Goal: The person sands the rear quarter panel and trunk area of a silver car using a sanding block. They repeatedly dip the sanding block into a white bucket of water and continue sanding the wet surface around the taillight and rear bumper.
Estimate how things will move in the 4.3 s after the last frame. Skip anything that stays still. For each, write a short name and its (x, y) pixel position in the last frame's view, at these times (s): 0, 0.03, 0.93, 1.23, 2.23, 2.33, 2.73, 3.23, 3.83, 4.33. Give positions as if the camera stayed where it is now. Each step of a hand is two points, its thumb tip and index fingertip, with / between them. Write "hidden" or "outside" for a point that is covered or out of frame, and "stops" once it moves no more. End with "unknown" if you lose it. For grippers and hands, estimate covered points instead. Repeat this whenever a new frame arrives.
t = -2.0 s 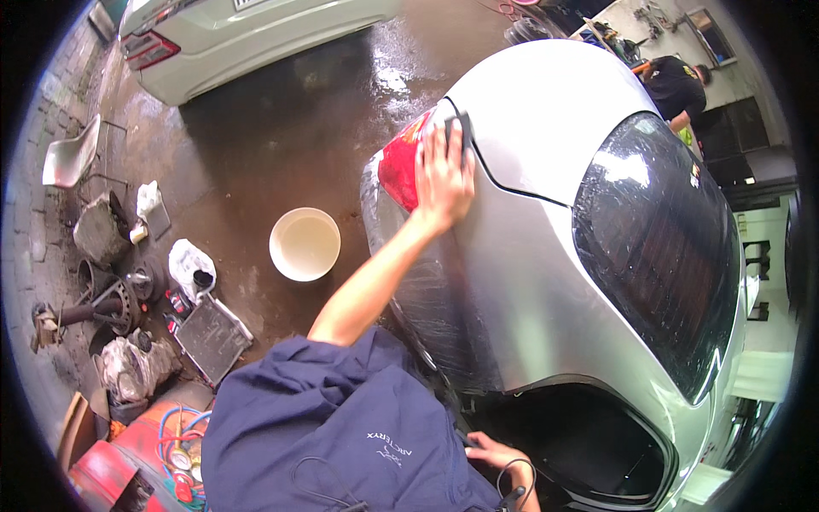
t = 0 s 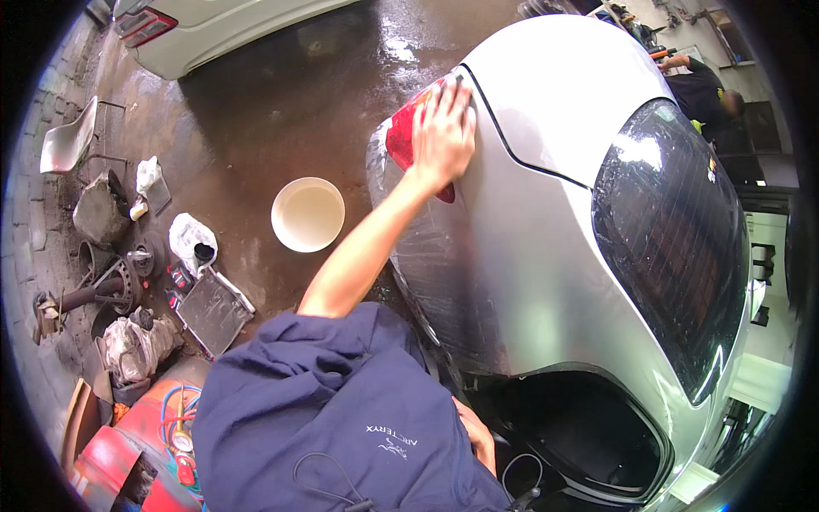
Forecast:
dark gray sandpaper sheet: (450, 100) (455, 90) (458, 103) (457, 103) (458, 97) (455, 90) (468, 121) (460, 101) (386, 57) (463, 131)
left hand: (476, 127)/(471, 97) (472, 106)/(464, 76) (474, 118)/(462, 88) (475, 120)/(464, 90) (478, 106)/(459, 78) (472, 96)/(456, 74) (489, 135)/(475, 106) (479, 106)/(461, 82) (407, 59)/(402, 47) (491, 153)/(473, 117)
right hand: (444, 412)/(442, 398) (440, 412)/(440, 398) (437, 409)/(446, 407) (448, 405)/(451, 408) (480, 407)/(483, 397) (536, 399)/(540, 385) (696, 426)/(709, 416) (689, 395)/(703, 384) (664, 419)/(674, 411) (443, 397)/(438, 386)

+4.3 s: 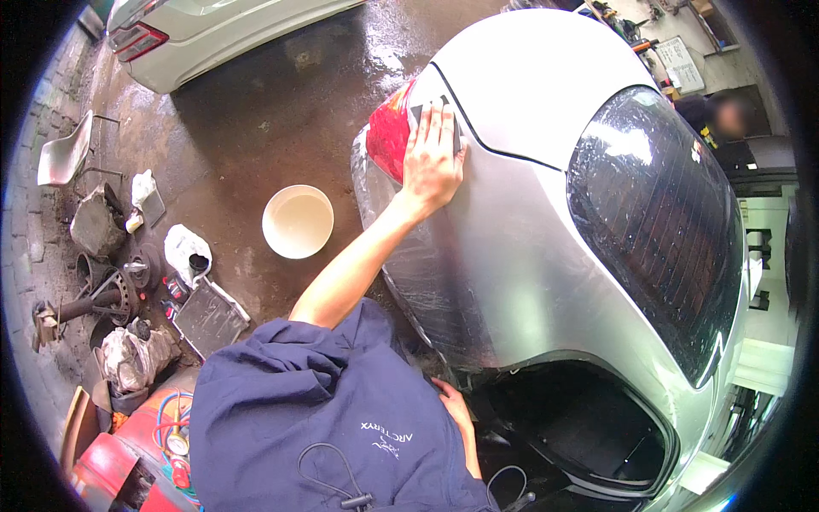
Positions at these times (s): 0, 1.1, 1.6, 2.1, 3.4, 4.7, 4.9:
dark gray sandpaper sheet: (436, 123) (425, 72) (433, 114) (446, 140) (428, 133) (427, 140) (389, 183)
left hand: (465, 142)/(445, 108) (441, 82)/(426, 61) (457, 131)/(442, 101) (468, 161)/(460, 126) (450, 146)/(430, 113) (442, 155)/(434, 126) (390, 183)/(394, 163)
right hand: (438, 394)/(433, 383) (435, 401)/(434, 395) (446, 395)/(443, 388) (443, 396)/(441, 394) (455, 396)/(452, 391) (440, 403)/(437, 401) (437, 398)/(438, 400)

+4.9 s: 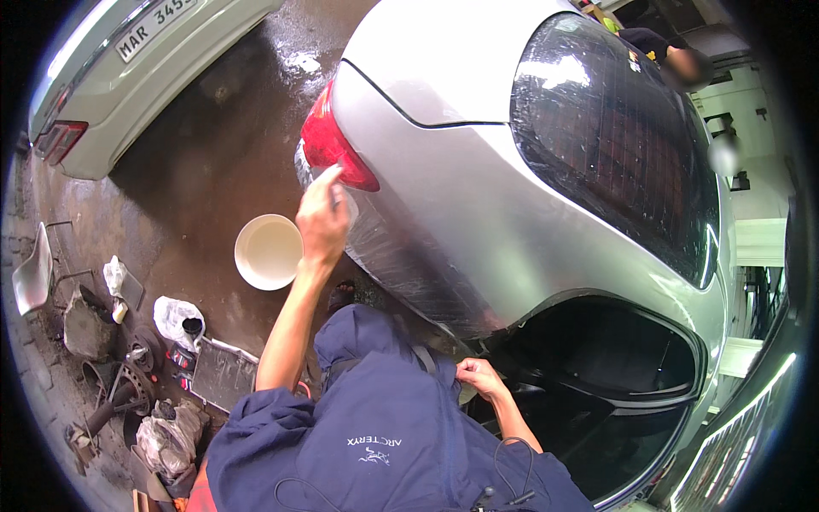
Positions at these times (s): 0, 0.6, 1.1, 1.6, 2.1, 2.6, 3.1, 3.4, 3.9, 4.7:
dark gray sandpaper sheet: (337, 189) (416, 327) hidden hidden hidden hidden (258, 182) (382, 140) (399, 141) (288, 58)
left hand: (338, 189)/(336, 168) (400, 341)/(415, 336) (376, 318)/(383, 311) (336, 299)/(346, 291) (263, 253)/(268, 241) (276, 270)/(274, 266) (257, 191)/(257, 181) (396, 169)/(369, 120) (416, 151)/(388, 126) (301, 54)/(285, 36)
right hand: (455, 374)/(456, 375) (421, 347)/(421, 348) (385, 323)/(388, 318) (337, 336)/(342, 340) (361, 375)/(366, 378) (387, 380)/(391, 381) (400, 356)/(401, 354) (451, 306)/(450, 298) (509, 123)/(513, 96) (470, 98)/(487, 73)

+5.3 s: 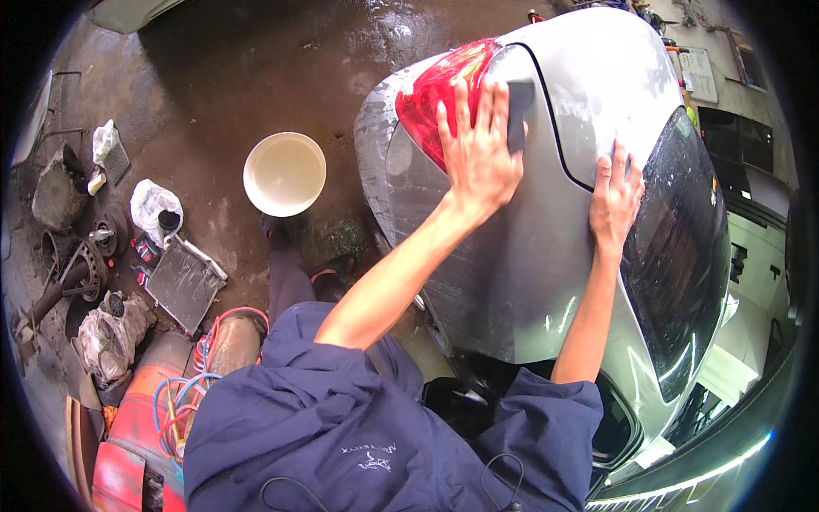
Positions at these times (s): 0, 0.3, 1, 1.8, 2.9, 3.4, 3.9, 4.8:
dark gray sandpaper sheet: (511, 115) (530, 124) (519, 126) (513, 125) (522, 110) (523, 90) (521, 74) (473, 56)
left hand: (521, 142)/(504, 86) (544, 144)/(522, 92) (542, 144)/(509, 94) (494, 153)/(508, 90) (526, 128)/(511, 81) (528, 111)/(517, 69) (515, 97)/(523, 72) (478, 74)/(487, 37)
right hand: (603, 160)/(620, 142) (607, 160)/(623, 141) (606, 164)/(623, 145) (604, 179)/(625, 161) (607, 176)/(625, 157) (609, 178)/(627, 160) stops

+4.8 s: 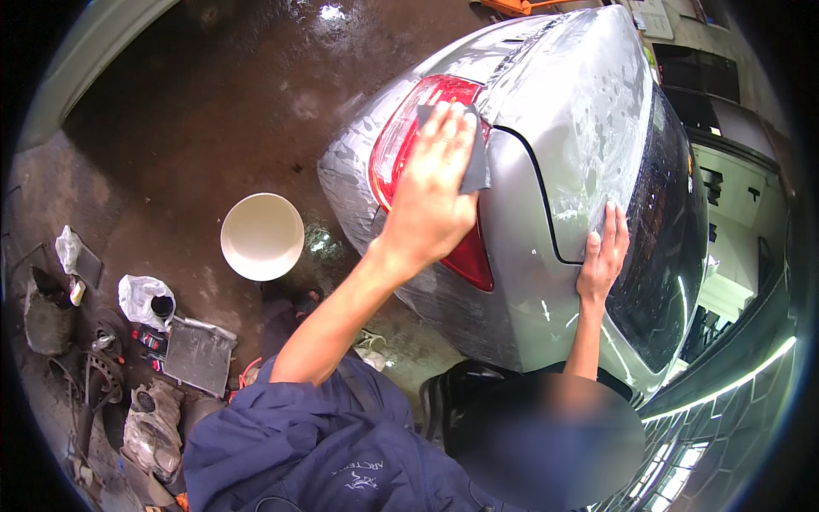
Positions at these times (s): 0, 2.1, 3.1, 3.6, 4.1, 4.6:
dark gray sandpaper sheet: (458, 146) (445, 141) (506, 171) (502, 154) (476, 143) (506, 176)
left hand: (466, 169)/(473, 117) (460, 141)/(435, 131) (487, 211)/(492, 165) (487, 188)/(503, 143) (476, 153)/(476, 122) (492, 203)/(500, 157)

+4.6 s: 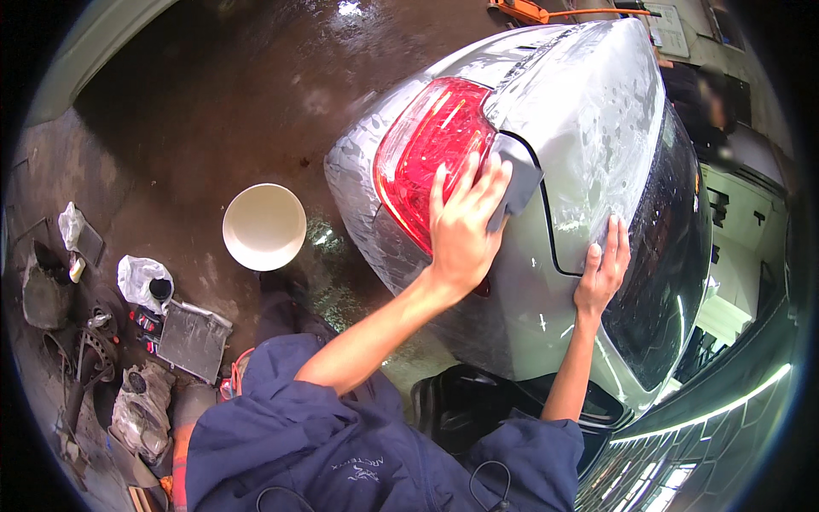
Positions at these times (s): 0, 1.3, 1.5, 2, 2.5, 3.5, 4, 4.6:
dark gray sandpaper sheet: (511, 182) (505, 158) (502, 158) (509, 172) (402, 160) (484, 178) (496, 203) (491, 152)
left hand: (494, 208)/(505, 163) (498, 173)/(499, 150) (496, 172)/(498, 150) (504, 182)/(513, 156) (428, 143)/(416, 117) (487, 184)/(495, 153) (483, 204)/(500, 170) (481, 180)/(491, 149)

